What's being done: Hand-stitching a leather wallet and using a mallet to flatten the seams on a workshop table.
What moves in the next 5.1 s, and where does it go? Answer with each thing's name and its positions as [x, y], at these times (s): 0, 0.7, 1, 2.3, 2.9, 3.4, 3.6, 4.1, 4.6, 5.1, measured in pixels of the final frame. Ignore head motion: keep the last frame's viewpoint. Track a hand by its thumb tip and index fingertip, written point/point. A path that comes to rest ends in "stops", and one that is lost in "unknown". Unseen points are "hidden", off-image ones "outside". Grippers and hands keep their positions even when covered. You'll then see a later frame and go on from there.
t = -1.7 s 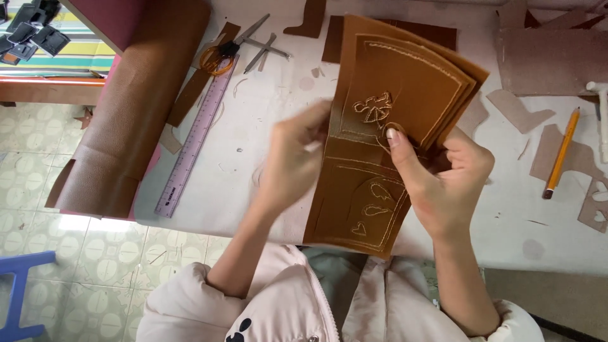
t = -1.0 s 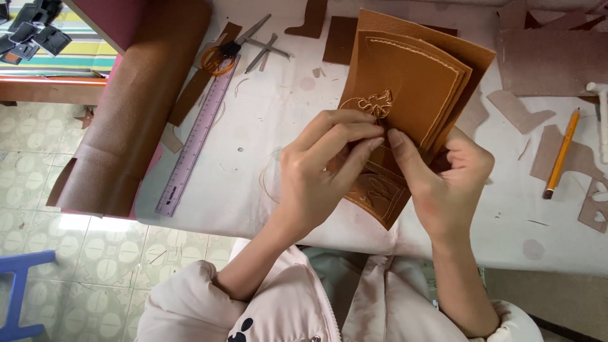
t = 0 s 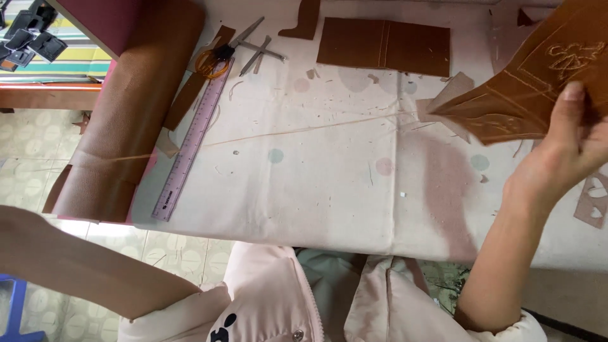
brown stitched leather wallet: [537, 84] [444, 128] [434, 101] [427, 147] [415, 89] [391, 106] [433, 95] [365, 152] [351, 167] [351, 167]
needle with tan thread: [204, 145] [295, 128] [367, 115] [399, 127] hidden hidden hidden hidden [160, 135] [299, 86]
left hand: outside [402, 140]/[400, 131] [335, 117]/[338, 116] [375, 126]/[384, 126] [315, 91]/[317, 88] [390, 139]/[390, 144] [342, 255]/[351, 273] outside [103, 34]/[137, 43] [327, 104]/[311, 84]
right hand: [571, 88]/[600, 77] [430, 92]/[419, 112] [422, 122]/[410, 116] [410, 129]/[406, 124] [418, 116]/[426, 144] [414, 120]/[419, 115] [457, 93]/[462, 120] [373, 130]/[376, 124] [386, 155]/[382, 142] [378, 140]/[370, 135]

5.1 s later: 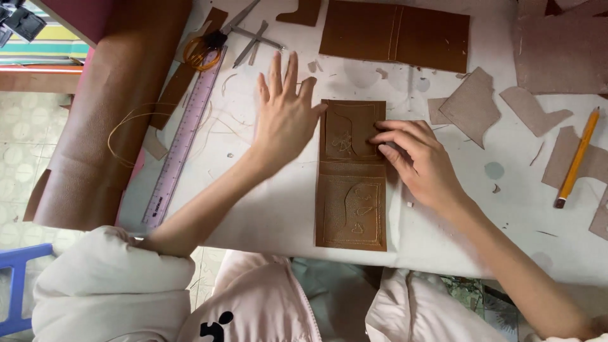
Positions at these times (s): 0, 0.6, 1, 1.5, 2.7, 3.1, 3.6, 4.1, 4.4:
metal stitching chisel: [258, 38] [258, 38] [258, 38] [258, 38] [258, 38] [258, 38] [246, 48] [353, 116] [348, 124]
left hand: [327, 104]/[310, 81] [356, 158]/[359, 116] [351, 155]/[362, 119] [348, 145]/[358, 117] [249, 55]/[248, 19] [233, 40]/[243, 42] [236, 40]/[232, 49] [360, 127]/[364, 126] [355, 129]/[357, 128]
right hand: [382, 149]/[374, 142] [378, 142]/[383, 109] [376, 144]/[373, 113] [373, 153]/[364, 122] [376, 154]/[360, 152] [379, 152]/[356, 147] [377, 155]/[356, 150] [366, 159]/[360, 152] [364, 158]/[364, 148]

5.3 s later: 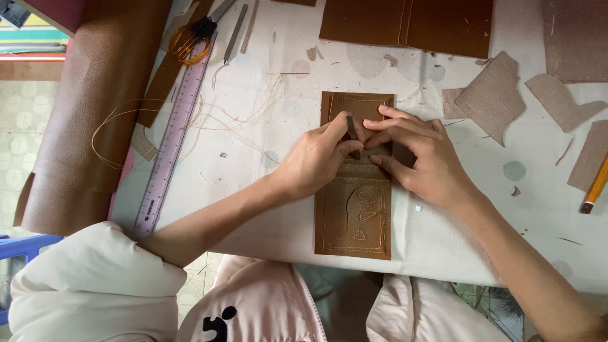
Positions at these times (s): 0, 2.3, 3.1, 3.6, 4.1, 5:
metal stitching chisel: [352, 131] [372, 148] [373, 146] [372, 150] stops
small white mallet: hidden [560, 98] [433, 133] [415, 149] [419, 156] outside
left hand: [361, 143]/[358, 136] [369, 155]/[350, 157] [372, 158]/[355, 156] [372, 157]/[353, 158] stops
right hand: [370, 159]/[371, 150] [591, 197]/[590, 212] [506, 212]/[521, 224] [503, 221]/[506, 211] [527, 225]/[521, 233] [571, 217]/[581, 212]

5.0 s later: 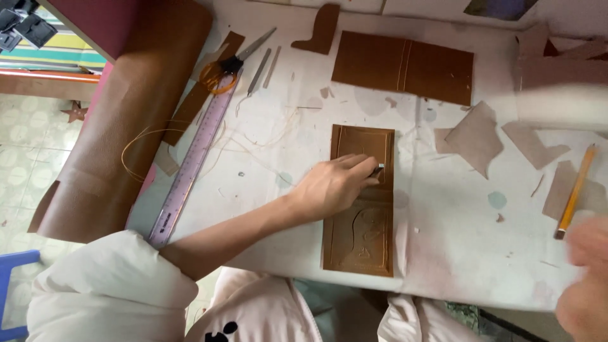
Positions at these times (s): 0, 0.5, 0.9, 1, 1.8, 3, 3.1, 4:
metal stitching chisel: [377, 170] [377, 173] [377, 170] [379, 170] [377, 174] [353, 151] [359, 153] [374, 165]
small white mallet: [575, 109] [578, 176] [580, 237] [458, 167] [434, 181] [390, 132] stops
left hand: [375, 177]/[357, 179] [373, 178]/[357, 178] [374, 177]/[356, 180] [374, 178]/[357, 180] [375, 178]/[357, 180] [360, 155]/[361, 158] [363, 160]/[364, 159] [376, 175]/[370, 168]
right hand: [543, 237]/[550, 233] [536, 242]/[519, 246] [558, 275]/[543, 261] [506, 235]/[505, 264] [484, 228]/[483, 234] [383, 185]/[407, 189] stops

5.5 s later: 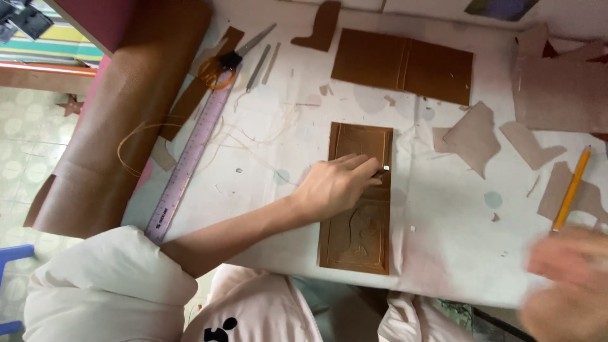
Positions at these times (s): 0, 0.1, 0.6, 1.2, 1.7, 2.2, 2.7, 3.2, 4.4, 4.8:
metal stitching chisel: [382, 171] [380, 177] [382, 171] [380, 174] [378, 172] [369, 167] [358, 157] [366, 161] [378, 174] [380, 177]
small white mallet: hidden [420, 184] [427, 175] [424, 179] [569, 115] [389, 119] [384, 124] [384, 126] [413, 185] [498, 144]
left hand: [378, 178]/[363, 178] [378, 177]/[361, 180] [378, 178]/[361, 181] [376, 177]/[358, 181] [377, 176]/[362, 176] [371, 175]/[366, 172] [361, 163]/[360, 163] [370, 171]/[364, 168] [377, 176]/[363, 178] [378, 179]/[364, 180]
right hand: [532, 263]/[531, 255] [519, 250]/[519, 254] [484, 263]/[499, 262] [460, 252]/[477, 253] [526, 203]/[497, 218] [379, 183]/[392, 177] [381, 183]/[397, 180] [383, 185]/[395, 180] [470, 231]/[496, 255] [498, 252]/[500, 244]

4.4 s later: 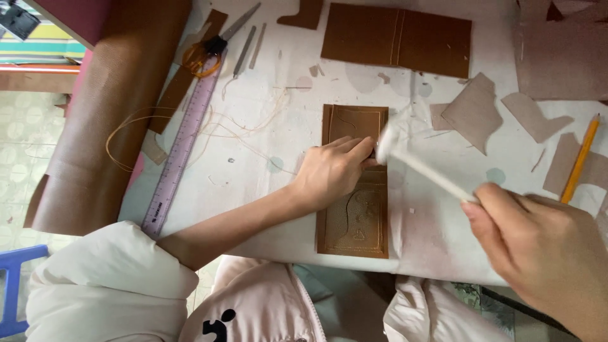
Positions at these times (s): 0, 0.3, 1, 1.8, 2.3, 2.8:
small white mallet: [413, 162] [500, 112] [460, 117] [425, 159] [420, 160] hidden
left hand: [373, 154]/[359, 158] [374, 157]/[359, 159] [377, 158]/[360, 159] [376, 157]/[360, 160] [380, 161]/[367, 158] [376, 162]/[372, 149]
right hand: [473, 206]/[500, 229] [502, 225]/[505, 216] [536, 212]/[517, 195] [542, 221]/[536, 210] [464, 226]/[480, 225] unknown

